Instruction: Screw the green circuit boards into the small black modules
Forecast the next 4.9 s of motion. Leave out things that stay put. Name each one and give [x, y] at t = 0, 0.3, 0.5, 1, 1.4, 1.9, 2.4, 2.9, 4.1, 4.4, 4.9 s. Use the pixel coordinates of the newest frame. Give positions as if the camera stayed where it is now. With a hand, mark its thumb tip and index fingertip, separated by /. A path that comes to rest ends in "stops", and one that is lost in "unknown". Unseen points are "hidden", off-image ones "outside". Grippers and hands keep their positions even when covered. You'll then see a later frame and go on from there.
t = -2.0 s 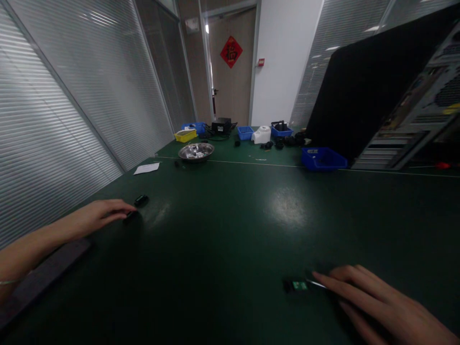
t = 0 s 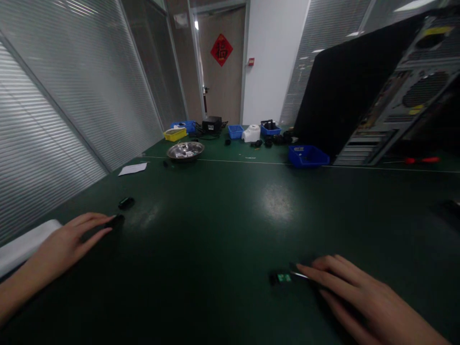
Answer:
dark-handled screwdriver: [316, 283] [320, 284] [321, 285] [302, 293] [280, 272] [287, 261] [283, 265] [288, 268] [293, 257] [290, 262] [291, 263]
small black module with green circuit board: [281, 278] [281, 278] [281, 278] [278, 286] [259, 271] [252, 263] [251, 259] [252, 257] [246, 251] [240, 251] [245, 248]
right hand: [325, 297]/[296, 269] [328, 292]/[295, 268] [328, 293]/[296, 268] [293, 297]/[280, 287] [268, 281]/[258, 260] [289, 268]/[273, 251] [284, 272]/[265, 258] [285, 271]/[267, 260] [285, 261]/[273, 248] [284, 268]/[271, 253] [283, 268]/[270, 255]

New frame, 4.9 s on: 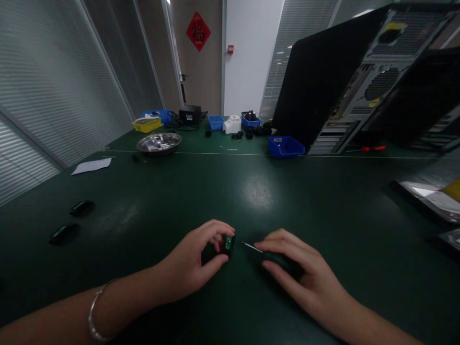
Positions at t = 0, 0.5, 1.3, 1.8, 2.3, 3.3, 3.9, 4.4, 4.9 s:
dark-handled screwdriver: [275, 257] [269, 269] [267, 273] [272, 264] [271, 266] [269, 270] [271, 264] stops
small black module with green circuit board: [228, 244] [227, 254] [227, 260] [228, 261] [226, 255] [229, 259] [223, 237] [225, 239] [231, 247]
left hand: [224, 259]/[237, 238] [235, 270]/[229, 257] [237, 272]/[232, 263] [239, 276]/[232, 265] [233, 266]/[229, 256] [239, 272]/[234, 260] [228, 250]/[232, 221] [229, 258]/[238, 228] [229, 252]/[236, 244]
right hand: [267, 262]/[253, 251] [265, 274]/[246, 262] [263, 276]/[244, 268] [264, 271]/[249, 263] [267, 272]/[249, 263] [265, 274]/[246, 265] [268, 269]/[251, 257] [266, 268]/[248, 256] [268, 267]/[249, 253]

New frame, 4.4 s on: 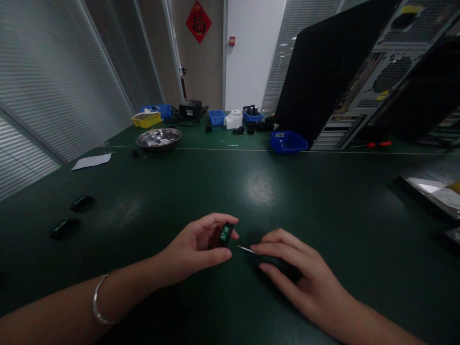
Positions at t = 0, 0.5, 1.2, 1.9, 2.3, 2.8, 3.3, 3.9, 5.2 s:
dark-handled screwdriver: [270, 260] [272, 258] [271, 264] [272, 261] [278, 256] [267, 259] [165, 234] [213, 269] [288, 324]
small black module with green circuit board: [225, 235] [231, 242] [233, 253] [233, 255] [231, 259] [231, 259] [154, 240] [104, 222] [103, 216]
left hand: [229, 254]/[239, 223] [229, 248]/[237, 240] [235, 260]/[245, 250] [233, 270]/[242, 245] [202, 264]/[219, 239] [203, 250]/[208, 248] [108, 239]/[114, 221] [93, 227]/[103, 220] [78, 197]/[71, 200]
right hand: [266, 264]/[249, 252] [268, 263]/[250, 249] [265, 266]/[245, 255] [268, 265]/[249, 251] [271, 260]/[254, 243] [258, 268]/[246, 252] [159, 245]/[158, 233] [202, 277]/[191, 269] [282, 337]/[261, 312]

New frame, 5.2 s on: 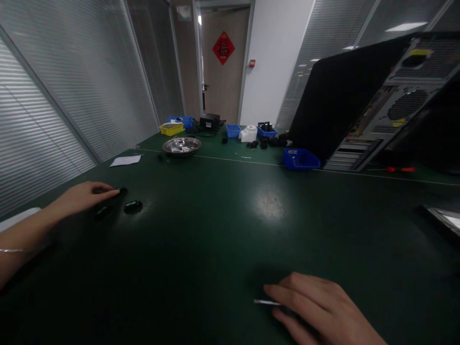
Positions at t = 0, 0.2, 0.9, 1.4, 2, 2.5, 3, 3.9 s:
dark-handled screwdriver: [287, 310] [298, 298] [294, 278] [289, 282] [290, 285] [289, 287] [290, 288] [290, 296]
small black module with green circuit board: [119, 192] [120, 184] [247, 269] [245, 271] [247, 273] [246, 274] [246, 278] [249, 285]
left hand: [120, 187]/[113, 190] [125, 185]/[120, 187] [244, 274]/[252, 269] [240, 273]/[250, 267] [242, 276]/[253, 270] [241, 276]/[258, 271] [242, 286]/[255, 274] [245, 289]/[257, 277]
right hand: [282, 319]/[265, 300] [291, 304]/[274, 283] [291, 283]/[274, 269] [285, 287]/[267, 273] [285, 287]/[268, 277] [285, 292]/[268, 279] [286, 293]/[273, 286] [284, 298]/[262, 279]

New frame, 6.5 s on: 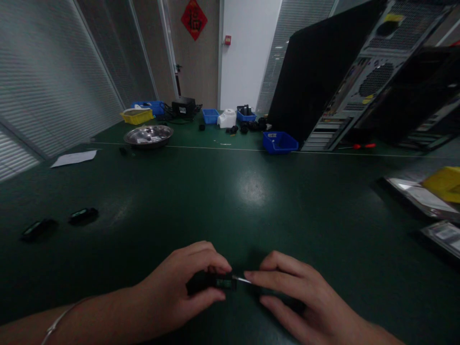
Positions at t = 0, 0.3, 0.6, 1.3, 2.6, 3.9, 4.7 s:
dark-handled screwdriver: [272, 292] [272, 291] [272, 289] [272, 293] [275, 300] [272, 321] [268, 302]
left hand: [218, 295]/[230, 280] [218, 305]/[234, 282] [203, 286]/[242, 278] [217, 283]/[230, 277] [215, 288]/[231, 284] [215, 285]/[230, 280] [217, 290]/[231, 287]
right hand: [265, 296]/[240, 279] [266, 298]/[241, 280] [266, 295]/[240, 275] [268, 301]/[242, 283] [267, 304]/[240, 288] [260, 334]/[247, 316] [256, 310]/[256, 311]

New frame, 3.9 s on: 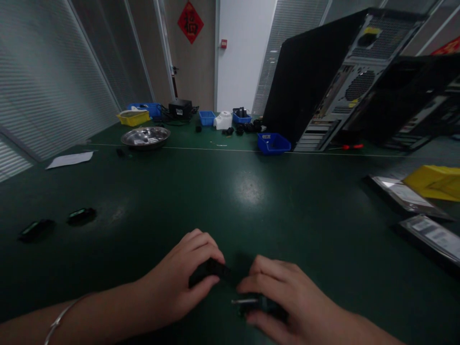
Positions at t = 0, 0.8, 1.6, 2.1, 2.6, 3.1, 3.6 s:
dark-handled screwdriver: [262, 305] [258, 288] [242, 289] [250, 283] [250, 278] [249, 271] [248, 272]
small black module with green circuit board: [223, 271] [222, 277] [210, 270] [87, 233] [57, 239] [55, 240] [51, 241]
left hand: [211, 276]/[224, 270] [212, 280]/[225, 276] [212, 279]/[222, 270] [89, 244]/[95, 229] [31, 244]/[40, 236] [38, 240]/[49, 235] [34, 248]/[46, 239]
right hand: [251, 317]/[240, 301] [247, 295]/[247, 295] [233, 294]/[210, 287] [238, 287]/[225, 288] [237, 281]/[226, 284] [237, 275]/[227, 278] [236, 274]/[228, 279]

